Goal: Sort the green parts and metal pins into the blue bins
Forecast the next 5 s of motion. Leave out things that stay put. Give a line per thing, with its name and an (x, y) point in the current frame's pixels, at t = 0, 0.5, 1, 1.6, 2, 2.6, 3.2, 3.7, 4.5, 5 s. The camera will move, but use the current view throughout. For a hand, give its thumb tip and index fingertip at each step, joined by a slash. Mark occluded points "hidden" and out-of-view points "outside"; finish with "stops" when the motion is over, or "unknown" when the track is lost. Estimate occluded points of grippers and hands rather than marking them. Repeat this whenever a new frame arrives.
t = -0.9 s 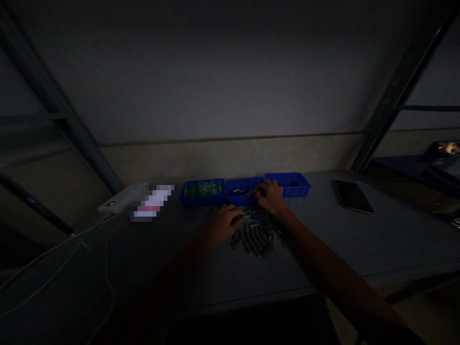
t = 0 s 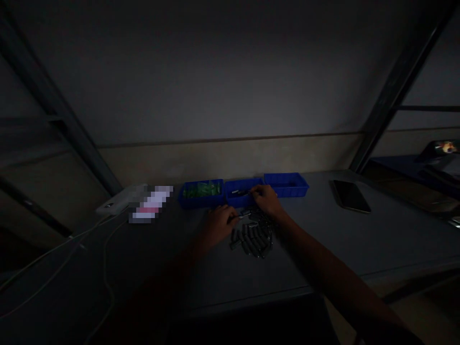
metal pin: (242, 216) (236, 205) (232, 202) (232, 198) stops
left hand: (238, 218)/(238, 218) (232, 206)/(233, 207) (229, 199)/(232, 206) (229, 199)/(230, 198) (230, 200)/(230, 195) (227, 196)/(230, 201) (228, 197)/(230, 201) (232, 201)/(232, 199) stops
right hand: (254, 193)/(248, 193) (240, 195)/(240, 196) (235, 205)/(233, 202) (235, 203)/(234, 196) (237, 200)/(235, 199) (235, 202)/(234, 199) (234, 204)/(233, 195) (236, 199)/(237, 205) stops

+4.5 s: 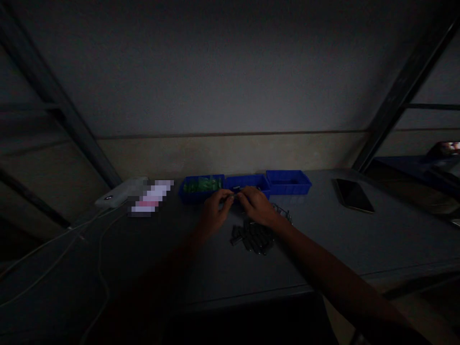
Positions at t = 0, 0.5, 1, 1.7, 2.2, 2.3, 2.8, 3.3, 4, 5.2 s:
metal pin: hidden hidden hidden hidden hidden hidden (231, 201) (234, 201) (235, 197) (287, 179)
left hand: (233, 197)/(234, 196) (233, 196)/(234, 194) (233, 200)/(236, 201) (235, 199)/(238, 207) (239, 211)/(239, 215) (236, 212)/(235, 216) (227, 200)/(227, 204) (229, 202)/(229, 207) (230, 196)/(231, 201) (242, 211)/(240, 206)
right hand: (237, 196)/(238, 201) (236, 197)/(238, 203) (237, 200)/(239, 206) (242, 195)/(242, 196) (251, 186)/(253, 188) (252, 186)/(254, 186) (242, 198)/(239, 189) (241, 200)/(238, 201) (239, 198)/(239, 196) (285, 176)/(283, 176)

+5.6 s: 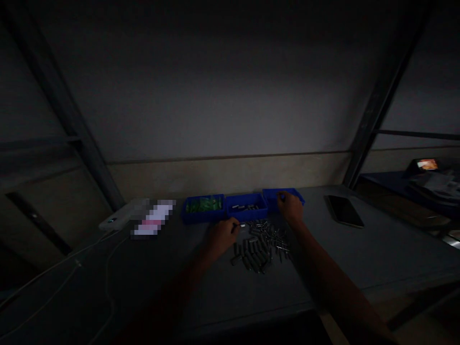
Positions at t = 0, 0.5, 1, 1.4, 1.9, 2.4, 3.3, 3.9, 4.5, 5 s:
metal pin: (241, 225) (236, 218) (236, 211) (234, 215) (238, 210) (243, 209) hidden hidden hidden hidden
metal pin: hidden hidden hidden hidden hidden hidden (232, 229) (234, 219) (233, 220) (250, 207)
left hand: (240, 226)/(241, 226) (233, 216)/(236, 224) (235, 215)/(236, 211) (230, 211)/(232, 224) (237, 216)/(236, 215) (242, 231)/(239, 238) (230, 227)/(230, 233) (234, 222)/(234, 215) (230, 214)/(230, 229) (243, 249)/(241, 244)
right hand: (280, 195)/(279, 193) (240, 218)/(239, 208) (239, 213)/(238, 217) (236, 221)/(236, 213) (239, 214)/(241, 218) (246, 209)/(246, 211) (238, 218)/(238, 213) (235, 217)/(235, 221) (236, 223)/(235, 219) (252, 206)/(252, 208)

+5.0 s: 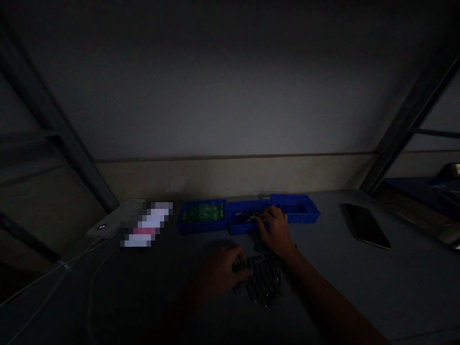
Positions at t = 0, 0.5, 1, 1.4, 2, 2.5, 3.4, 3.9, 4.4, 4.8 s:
metal pin: (241, 265) (236, 252) (237, 242) (238, 239) hidden hidden hidden hidden hidden hidden
metal pin: hidden hidden hidden hidden (257, 257) (257, 259) (236, 244) (238, 238) (237, 239) (242, 236)
left hand: (247, 272)/(245, 263) (236, 252)/(238, 256) (234, 235)/(237, 240) (237, 239)/(239, 238) (245, 261)/(256, 263) (247, 275)/(258, 270) (231, 236)/(233, 234) (234, 237)/(236, 241) (236, 241)/(237, 238) (241, 246)/(246, 250)
right hand: (258, 218)/(257, 219) (255, 221)/(253, 219) (241, 248)/(239, 244) (243, 238)/(242, 244) (258, 220)/(257, 225) (260, 218)/(261, 223) (237, 248)/(236, 247) (238, 246)/(237, 234) (240, 238)/(242, 247) (245, 233)/(244, 237)

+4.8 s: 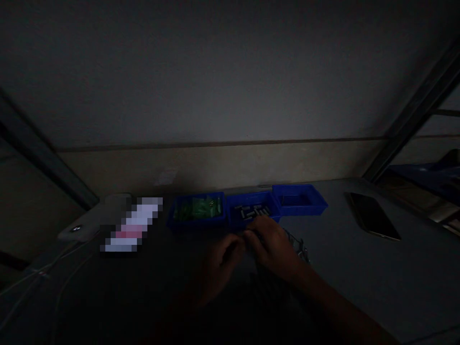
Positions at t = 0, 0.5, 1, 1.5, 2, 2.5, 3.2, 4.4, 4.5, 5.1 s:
metal pin: hidden (260, 259) (239, 243) (238, 237) (253, 214) hidden hidden hidden hidden hidden
metal pin: hidden hidden hidden hidden hidden (259, 252) (238, 234) hidden hidden hidden
metal pin: hidden hidden hidden hidden (241, 290) (241, 290) (241, 290) (238, 286) (237, 280) (236, 242)
left hand: (243, 247)/(248, 250) (245, 272)/(258, 271) (233, 239)/(236, 247) (237, 241)/(238, 236) (250, 251)/(250, 248) (252, 253)/(256, 255) (235, 235)/(237, 237) (242, 296)/(239, 282) (240, 286)/(239, 279) (234, 237)/(234, 247)
right hand: (247, 232)/(245, 236) (260, 214)/(260, 212) (240, 251)/(237, 243) (244, 239)/(243, 244) (256, 218)/(256, 224) (259, 214)/(258, 214) (241, 240)/(241, 239) (255, 212)/(255, 216) (255, 213)/(256, 216) (239, 247)/(236, 239)

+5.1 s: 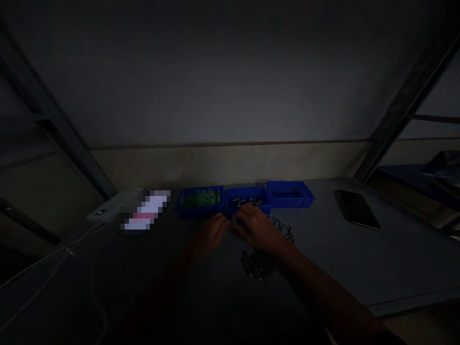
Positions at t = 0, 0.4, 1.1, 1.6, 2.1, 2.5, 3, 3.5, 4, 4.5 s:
metal pin: (231, 223) (233, 220) (232, 221) (235, 216) (231, 216) (253, 200) hidden hidden hidden hidden
metal pin: hidden hidden hidden hidden (248, 257) (246, 253) (241, 234) (231, 221) (233, 217) (233, 215)
left hand: (230, 220)/(230, 230) (233, 223)/(232, 217) (226, 213)/(227, 228) (233, 220)/(232, 216) (227, 214)/(227, 230) (247, 261)/(255, 255) (240, 232)/(241, 236) (229, 216)/(228, 228) (231, 217)/(231, 221) (229, 215)/(232, 225)
right hand: (234, 228)/(232, 222) (237, 217)/(237, 221) (235, 223)/(232, 216) (236, 215)/(238, 222) (236, 217)/(234, 216) (256, 200)/(257, 200) (249, 205)/(252, 203) (233, 225)/(232, 220) (235, 218)/(235, 219) (237, 215)/(238, 217)

